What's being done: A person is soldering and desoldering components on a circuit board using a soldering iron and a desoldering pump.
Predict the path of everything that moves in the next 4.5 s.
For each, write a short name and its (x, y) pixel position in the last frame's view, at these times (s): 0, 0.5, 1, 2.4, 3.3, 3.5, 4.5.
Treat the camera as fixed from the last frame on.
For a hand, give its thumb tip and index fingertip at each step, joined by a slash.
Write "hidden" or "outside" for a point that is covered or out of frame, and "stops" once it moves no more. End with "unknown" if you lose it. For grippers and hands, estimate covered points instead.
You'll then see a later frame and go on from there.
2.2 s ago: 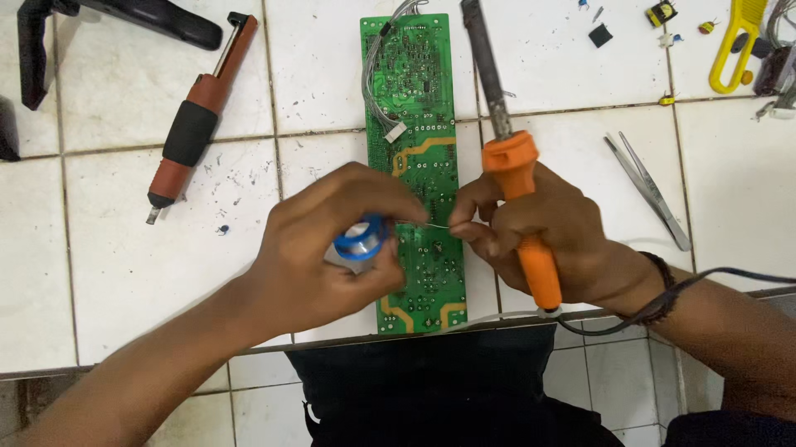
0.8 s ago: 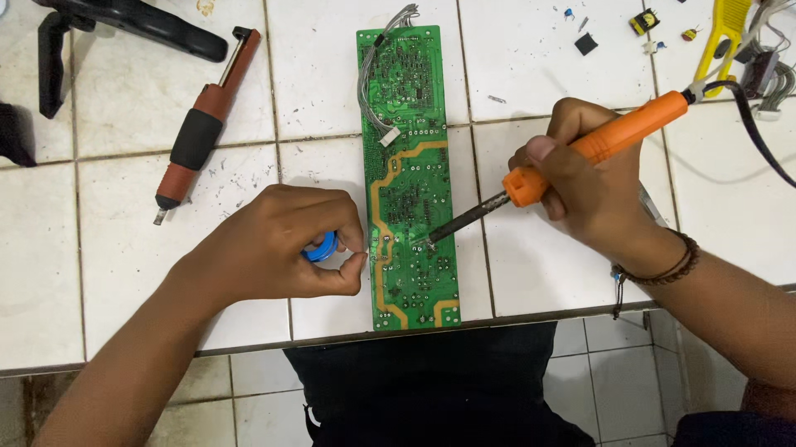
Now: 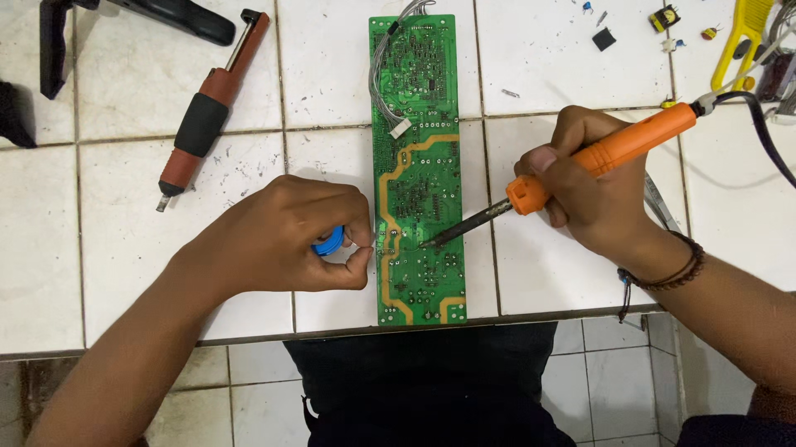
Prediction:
small blue solder wire spool: (328, 241) (330, 240) (333, 241) (344, 243) (279, 176) (275, 170) (275, 170)
left hand: (359, 244)/(354, 244) (360, 244)/(356, 241) (362, 243)/(361, 236) (374, 243)/(372, 241) (322, 182)/(303, 173) (289, 121)/(278, 111) (211, 107)/(206, 74)

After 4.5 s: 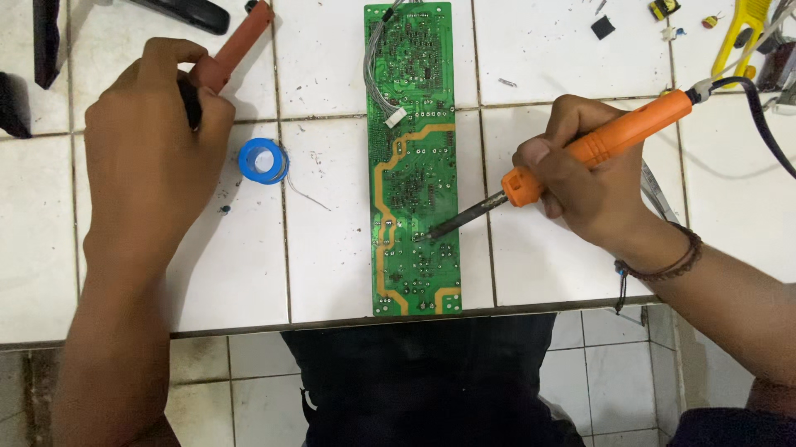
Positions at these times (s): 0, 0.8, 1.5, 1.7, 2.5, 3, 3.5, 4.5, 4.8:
red and black desoldering pump: (201, 87) (225, 84) (237, 92) (239, 92) (252, 112) (249, 152) (270, 295) (172, 251) (341, 357)
left hand: (202, 96)/(197, 63) (247, 85)/(232, 69) (256, 98)/(252, 84) (257, 97)/(253, 82) (276, 93)/(267, 79) (250, 194)/(256, 147) (301, 311)/(279, 293) (74, 313)/(140, 294) (306, 402)/(317, 408)
right hand: (527, 142)/(566, 167) (537, 130)/(574, 155) (537, 138)/(575, 161) (541, 123)/(577, 157) (525, 135)/(566, 163) (523, 134)/(559, 164) (523, 137)/(562, 166) (523, 141)/(563, 169) (521, 144)/(556, 171)

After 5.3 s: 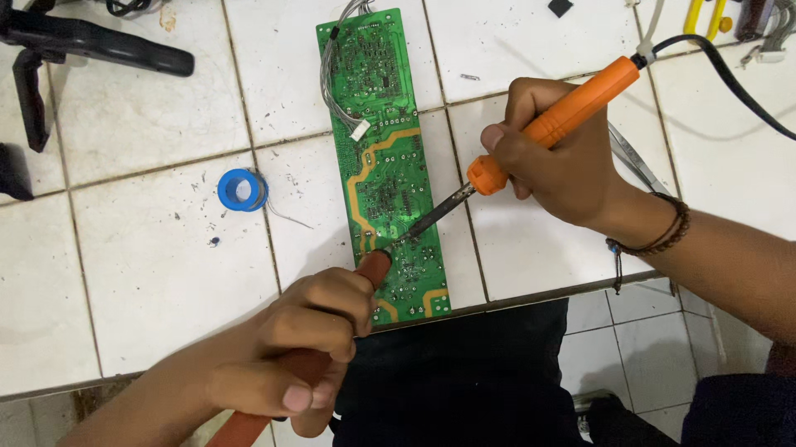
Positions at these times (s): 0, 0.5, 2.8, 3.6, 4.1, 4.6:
orange soldering iron: (516, 153) (517, 150) (535, 125) (511, 112) stops
red and black desoldering pump: (305, 360) (313, 356) (198, 209) (361, 290) (374, 287) (380, 288)
left hand: (344, 389)/(306, 400) (332, 406)/(317, 389) (208, 200)/(259, 242) (377, 337)/(366, 349) (386, 337)/(385, 353) (400, 342)/(388, 356)
right hand: (486, 130)/(525, 153) (486, 127)/(524, 151) (516, 114)/(544, 119) (485, 94)/(523, 118) stops

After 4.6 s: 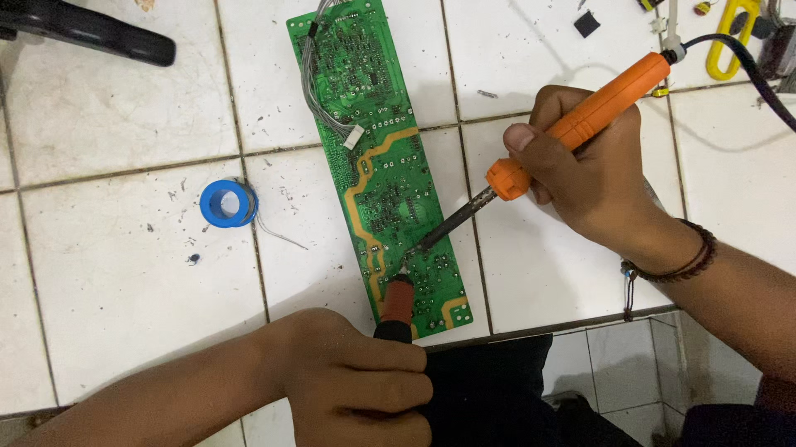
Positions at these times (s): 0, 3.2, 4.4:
orange soldering iron: (539, 155) (573, 133) (601, 41)
red and black desoldering pump: (391, 348) (140, 234) (308, 213)
long green circuit board: (381, 171) (381, 171) (362, 164)
left hand: (417, 421)/(397, 427) (121, 439)/(150, 386) (385, 277)/(433, 164)
right hand: (513, 128)/(553, 163) (548, 100)/(583, 137) outside/(613, 31)

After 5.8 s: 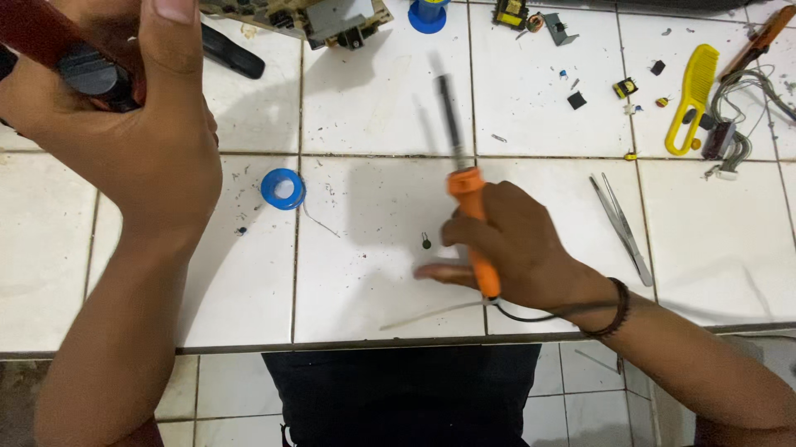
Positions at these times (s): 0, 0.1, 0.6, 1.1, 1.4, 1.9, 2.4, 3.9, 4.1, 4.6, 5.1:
orange soldering iron: (466, 189) (503, 152) (515, 155) (577, 140) (616, 128) (601, 145) (651, 106) (603, 129) (607, 123) (607, 124) (629, 135)
red and black desoldering pump: (87, 68) (90, 77) (104, 69) (249, 204) (379, 297) (357, 233) (215, 237) (234, 161) (251, 198) (325, 307) (394, 309)
long green circuit board: (305, 17) (303, 22) (307, 18) (401, 125) (425, 213) (422, 205) (359, 146) (363, 68) (408, 131) (476, 316) (465, 287)
small dark green disc component: (425, 242) (425, 242) (493, 118) (514, 96) stops
left hand: outside/(172, 40) outside/(174, 33) outside/(190, 34) (330, 152)/(343, 146) (440, 314)/(425, 308) (411, 230)/(398, 236) (301, 143)/(209, 156) (359, 164)/(315, 111) (376, 196)/(325, 229) (385, 299)/(403, 277) (453, 340)/(436, 334)
right hand: (419, 274)/(448, 241) (470, 195)/(501, 212) (520, 222)/(488, 215) (534, 185)/(538, 187) (571, 167)/(578, 171) (559, 181)/(565, 179) (636, 136)/(634, 137) (580, 167)/(579, 163) (583, 166)/(581, 160) (585, 158)/(582, 153) (604, 152)/(602, 146)

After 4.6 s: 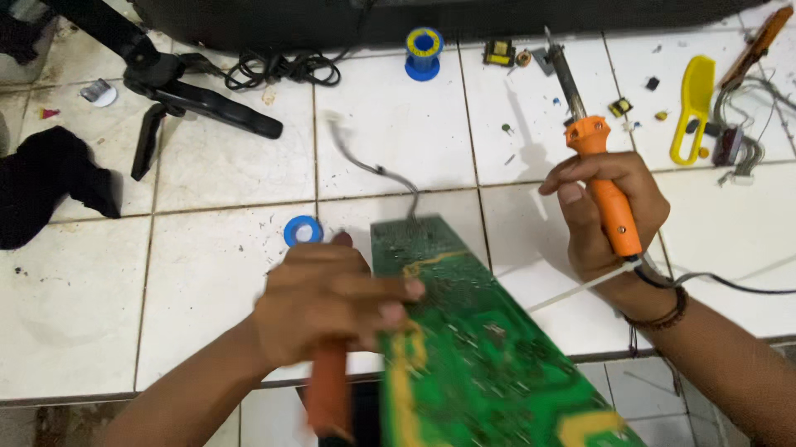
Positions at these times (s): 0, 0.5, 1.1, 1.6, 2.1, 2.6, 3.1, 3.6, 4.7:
orange soldering iron: (591, 147) (612, 155) (685, 217) (633, 202) (594, 191) (578, 212) (578, 215) stops
red and black desoldering pump: (332, 341) (404, 338) (400, 319) (398, 308) (387, 287) (383, 272) stops
long green circuit board: (473, 341) (470, 313) (467, 284) (464, 262) (456, 249) (447, 237) stops
left hand: (387, 331)/(401, 310) (462, 366)/(445, 360) (456, 340)/(435, 340) (453, 378)/(428, 334) (446, 322)/(416, 313) (430, 289)/(403, 297) (431, 292)/(402, 300) stops
right hand: (573, 180)/(573, 174) (589, 174)/(590, 166) (642, 182)/(590, 198) (659, 195)/(635, 187) (604, 192)/(617, 207) (576, 176)/(598, 194) (577, 182)/(599, 197) (573, 181)/(596, 200) (570, 184)/(595, 198)

